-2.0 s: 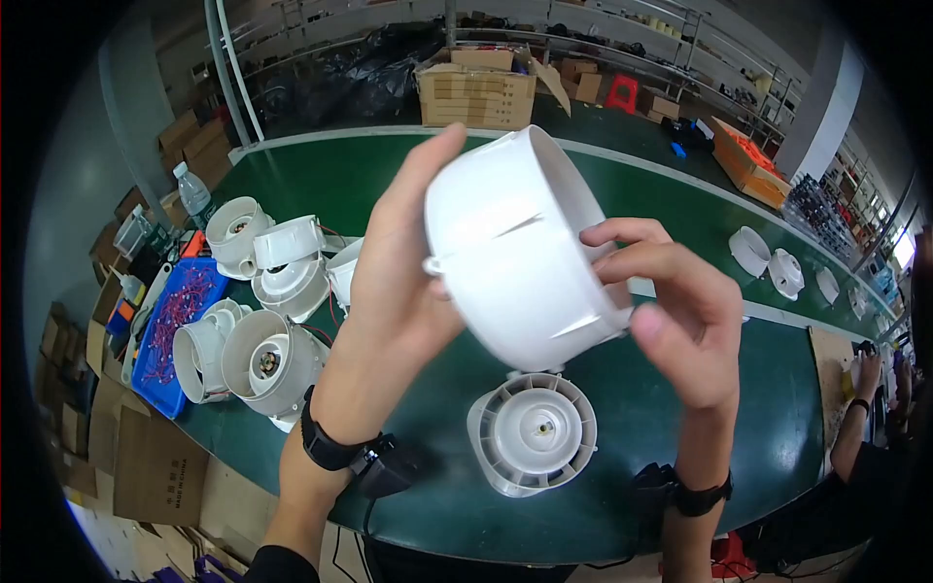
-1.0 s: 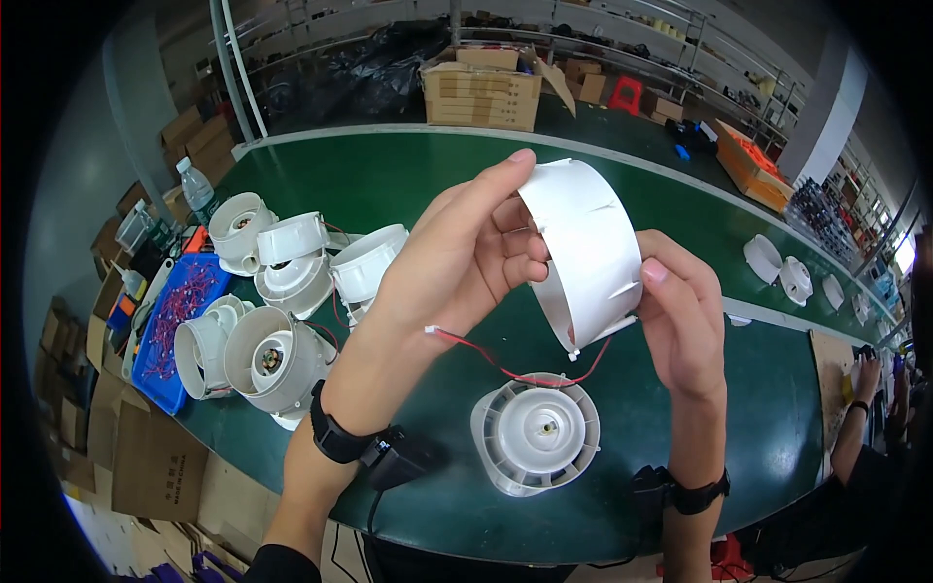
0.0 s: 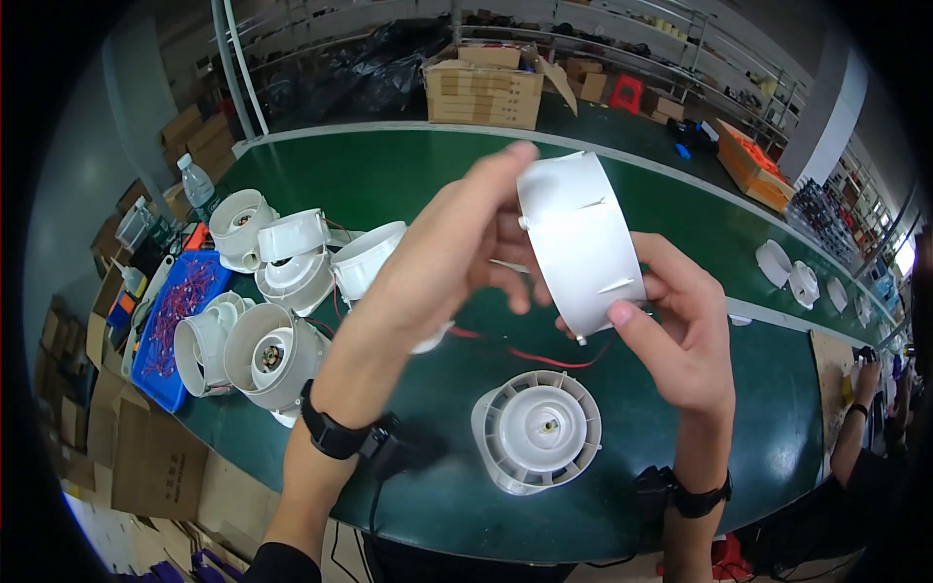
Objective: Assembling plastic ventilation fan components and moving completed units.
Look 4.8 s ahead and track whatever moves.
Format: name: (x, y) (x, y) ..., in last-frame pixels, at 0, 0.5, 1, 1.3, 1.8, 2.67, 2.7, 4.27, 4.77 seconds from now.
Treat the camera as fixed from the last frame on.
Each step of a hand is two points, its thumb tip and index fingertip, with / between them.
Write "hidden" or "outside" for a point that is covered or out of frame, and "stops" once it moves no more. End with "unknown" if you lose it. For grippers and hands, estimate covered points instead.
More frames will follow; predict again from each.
white plastic ring housing with red wire: (582, 243) (570, 317) (614, 240) (645, 214) stops
white finned fan base with motor: (539, 430) (539, 430) (539, 430) (539, 430) (539, 430) (701, 249) (705, 249) (671, 237) (671, 237)
white finned fan base with motor: (423, 335) (423, 335) (423, 335) (423, 335) (423, 335) (423, 335) (423, 335) (423, 335) (368, 334)
left hand: (514, 135)/(553, 197) (547, 315)/(552, 301) (521, 267)/(540, 248) (511, 263)/(523, 248) (516, 252)/(523, 242) (484, 230)/(494, 221) (484, 230)/(494, 221) (485, 206)/(485, 203) (467, 183)/(471, 175)
right hand: (618, 310)/(593, 256) (586, 361)/(580, 333) (615, 262)/(615, 252) (578, 261)/(592, 213) (508, 462)/(510, 369) (698, 248)/(731, 224) (698, 244)/(730, 218) (589, 220)/(591, 192) (370, 295)/(364, 253)

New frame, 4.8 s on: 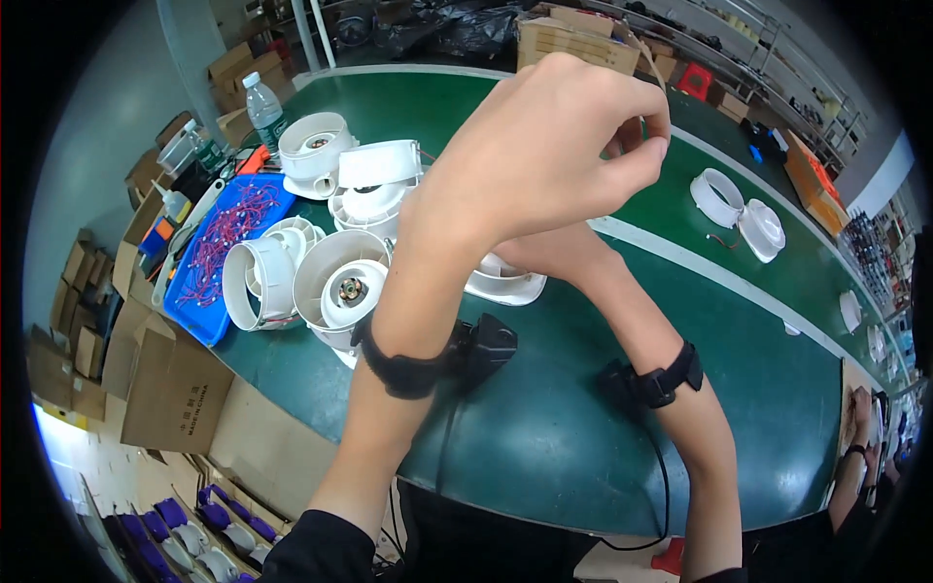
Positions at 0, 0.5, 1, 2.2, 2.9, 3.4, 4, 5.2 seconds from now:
white plastic ring housing with red wire: hidden (620, 285) (747, 260) (762, 224) (758, 166) (734, 198) (753, 246) (749, 232)
white finned fan base with motor: (503, 277) (588, 335) (657, 322) stops
left hand: (642, 141)/(640, 134) (660, 172)/(649, 159) (638, 276)/(690, 215) (740, 301)/(768, 133) (728, 223)/(719, 93) (704, 296)/(702, 70) (698, 340)/(760, 141) (690, 320)/(787, 148)
right hand: (475, 236)/(471, 190) (664, 318)/(657, 304) (765, 336)/(765, 315) (798, 241)/(775, 242) (763, 243)/(759, 233) (734, 301)/(735, 281) (804, 231)/(762, 273) (811, 231)/(776, 225)

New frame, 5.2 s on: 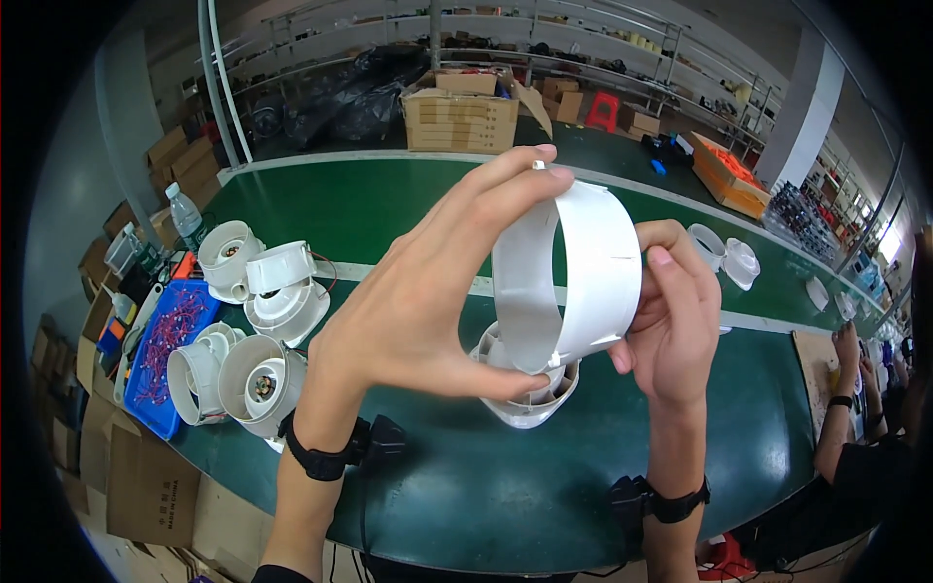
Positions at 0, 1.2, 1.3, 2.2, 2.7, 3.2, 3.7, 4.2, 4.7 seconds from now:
white plastic ring housing with red wire: (569, 274) (546, 252) (526, 252) (498, 244) (512, 247) (551, 241) (515, 279) (530, 254) (541, 252)
left hand: (531, 373)/(574, 176) (539, 305)/(545, 171) (531, 290)/(528, 156) (522, 271)/(488, 150) (494, 221)/(515, 185) (543, 275)/(539, 162) (524, 259)/(549, 192) (540, 288)/(575, 217) (547, 284)/(576, 186)
right hand: (658, 244)/(614, 253) (567, 318)/(574, 297) (562, 319)/(569, 299) (540, 353)/(524, 303) (543, 325)/(537, 268) (561, 335)/(567, 290) (541, 371)/(544, 328) (576, 297)/(569, 295) (557, 310)/(556, 279)

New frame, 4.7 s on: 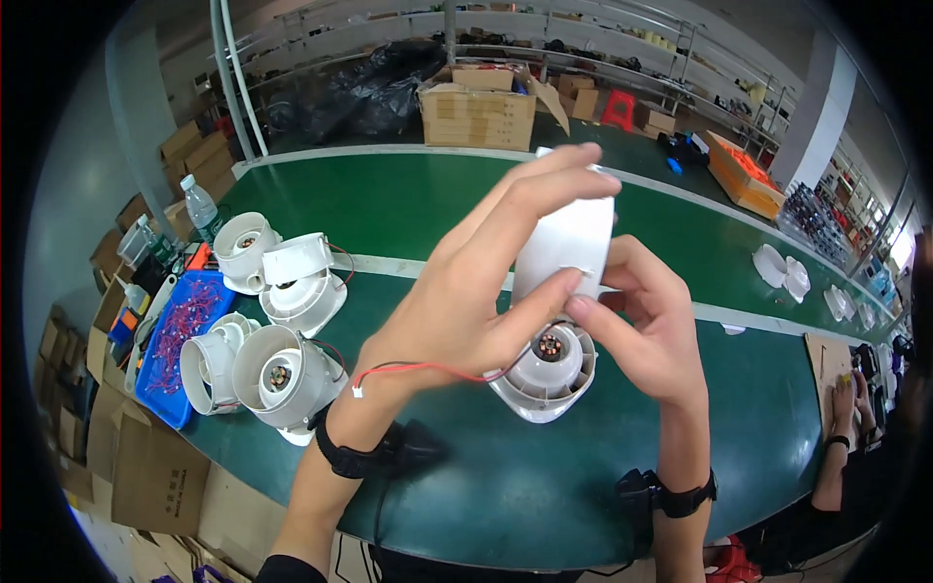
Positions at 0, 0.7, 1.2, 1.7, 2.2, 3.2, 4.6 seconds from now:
white plastic ring housing with red wire: (566, 240) (615, 232) (728, 265) stops
white finned fan base with motor: (544, 366) (544, 366) (529, 329) (668, 248) (683, 252) stops
white plastic ring housing with red wire: (283, 375) (283, 375) (283, 375) (283, 375) (281, 372) (583, 294) (661, 238)
white finned fan base with motor: (281, 380) (281, 380) (281, 380) (281, 380) (271, 389) (488, 398) (538, 406)
left hand: (568, 275)/(598, 178) (484, 218)/(504, 155) (434, 194)/(435, 144) (463, 187)/(450, 164) (699, 465)/(681, 460) (515, 265)/(523, 189) (536, 444)/(558, 347)
right hand: (577, 301)/(576, 270) (597, 273)/(602, 232) (541, 355)/(538, 264) (582, 225)/(596, 185) (313, 413)/(298, 392) (602, 357)/(588, 332) (730, 214)/(679, 188)

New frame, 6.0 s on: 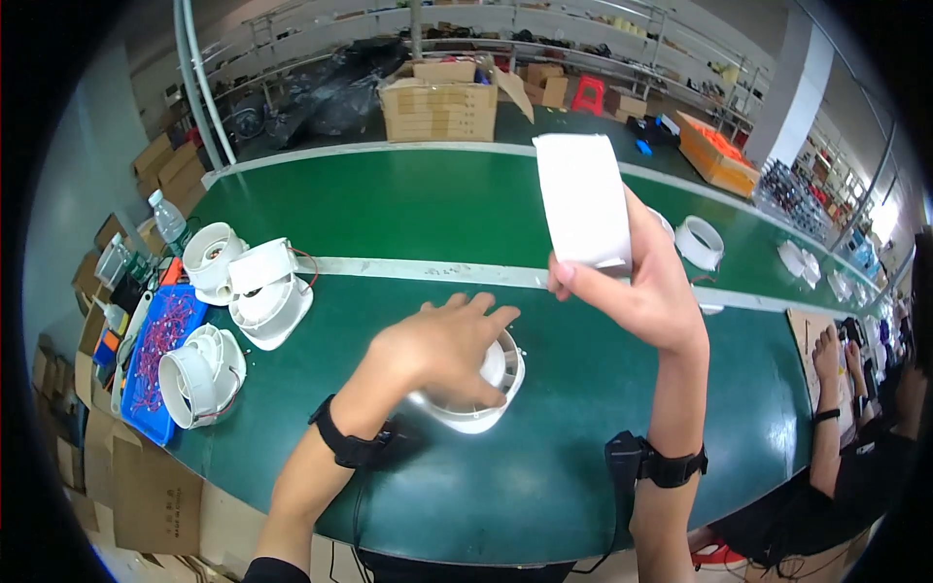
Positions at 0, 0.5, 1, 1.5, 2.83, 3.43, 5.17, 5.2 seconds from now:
white plastic ring housing with red wire: (583, 204) (450, 238) (458, 255) (487, 233) (382, 253) (413, 266) (427, 333) (427, 334)
white finned fan base with motor: (472, 379) (430, 375) stops
left hand: (488, 391)/(500, 312) (533, 271)/(516, 162) (523, 303)/(534, 175) (431, 164)/(439, 187) (499, 268)/(503, 170) (511, 223)/(512, 193) (500, 283)/(458, 270) (499, 283)/(459, 270)
right hand: (568, 264)/(564, 190) (516, 326)/(507, 228) (532, 329)/(516, 245) (552, 297)/(543, 240) (505, 337)/(486, 237) (525, 341)/(517, 300) (559, 307)/(555, 312) (558, 306)/(555, 311)

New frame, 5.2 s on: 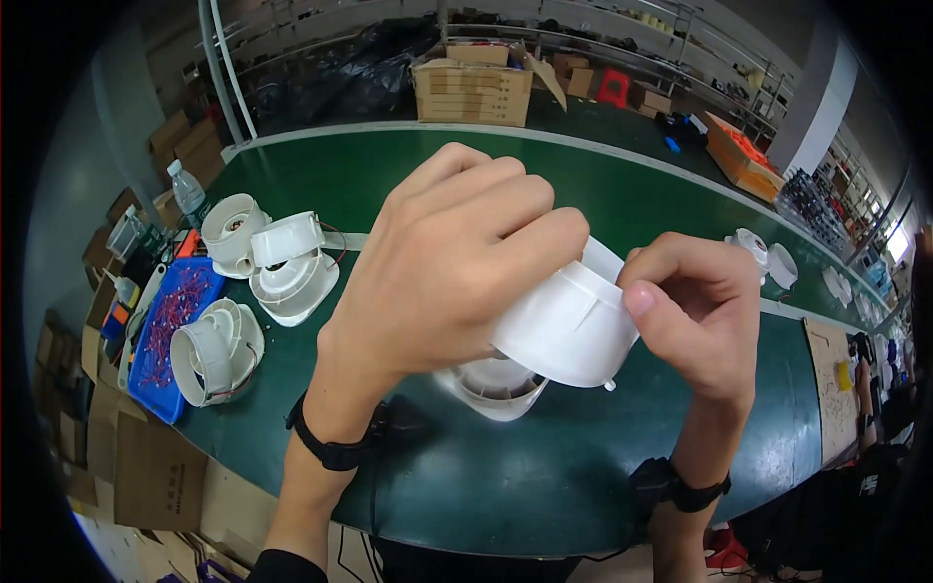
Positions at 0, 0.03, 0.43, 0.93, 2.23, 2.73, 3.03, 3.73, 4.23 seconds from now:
white plastic ring housing with red wire: (569, 318) (567, 318) (557, 323) (648, 317) (557, 283) (607, 214) (497, 223) stops
white finned fan base with motor: (496, 379) (496, 379) (496, 379) (496, 379) (496, 379) (496, 379) (439, 350) (688, 227) (517, 242)
left hand: (559, 269)/(525, 252) (559, 269)/(525, 252) (556, 264)/(527, 249) (538, 288)/(522, 251) (545, 253)/(557, 221) (493, 180)/(498, 157) (454, 150)/(459, 136) (464, 159)/(457, 144) (495, 199)/(505, 184)
right hand: (624, 297)/(617, 302) (623, 297)/(618, 302) (622, 300)/(617, 302) (571, 277)/(581, 301) (614, 302)/(608, 281) (584, 244)/(589, 194) (493, 406)/(481, 288) (563, 200)/(583, 154) (571, 179)/(546, 135)

